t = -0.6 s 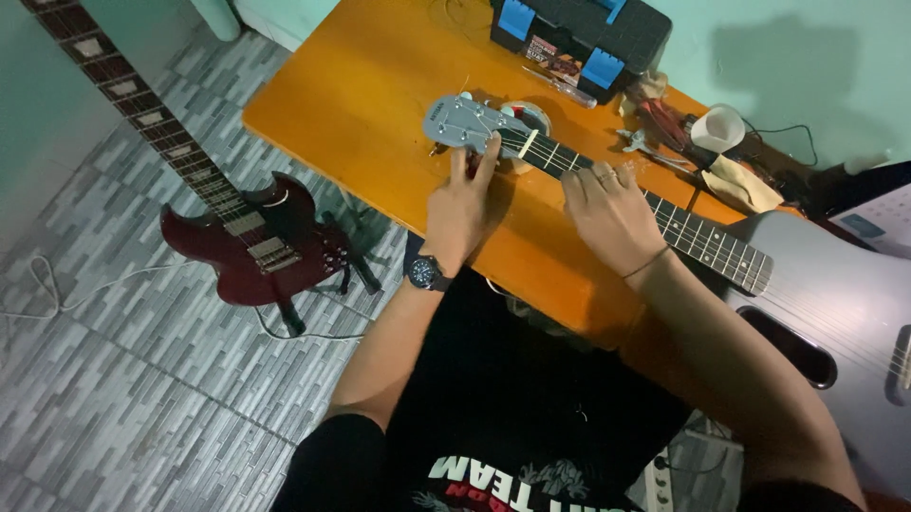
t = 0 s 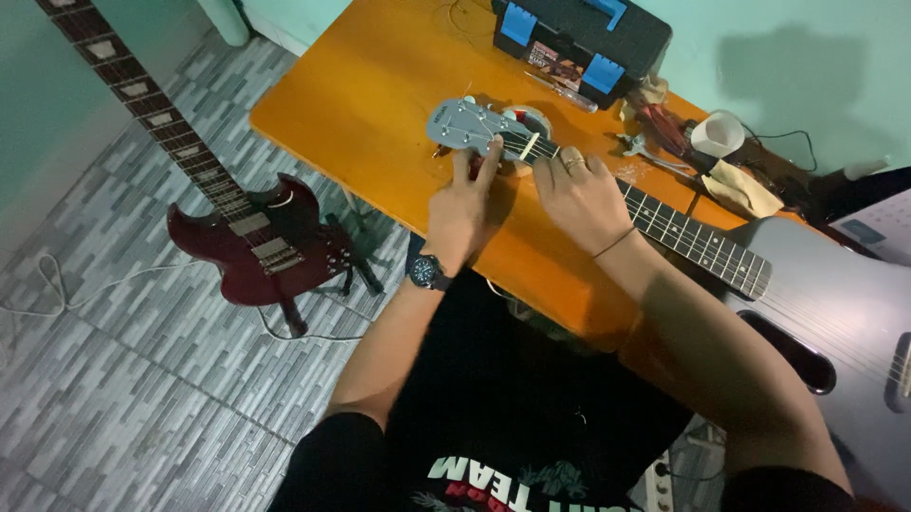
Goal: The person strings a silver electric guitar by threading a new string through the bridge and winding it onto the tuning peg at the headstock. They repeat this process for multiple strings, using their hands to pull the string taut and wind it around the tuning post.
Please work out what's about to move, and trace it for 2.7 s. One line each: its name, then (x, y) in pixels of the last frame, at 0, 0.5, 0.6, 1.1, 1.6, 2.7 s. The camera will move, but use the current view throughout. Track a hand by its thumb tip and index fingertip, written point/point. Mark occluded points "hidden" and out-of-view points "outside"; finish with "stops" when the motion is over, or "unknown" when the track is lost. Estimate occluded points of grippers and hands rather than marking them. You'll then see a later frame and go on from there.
left hand: (488, 195)/(500, 139) (479, 184)/(497, 141) (480, 182)/(496, 141) (477, 180)/(493, 140) (484, 183)/(496, 141) (467, 189)/(459, 176)
right hand: (544, 167)/(549, 174) (538, 164)/(549, 168) (539, 163)/(548, 165) (529, 161)/(535, 157) (528, 149)/(541, 155) (532, 172)/(531, 137)

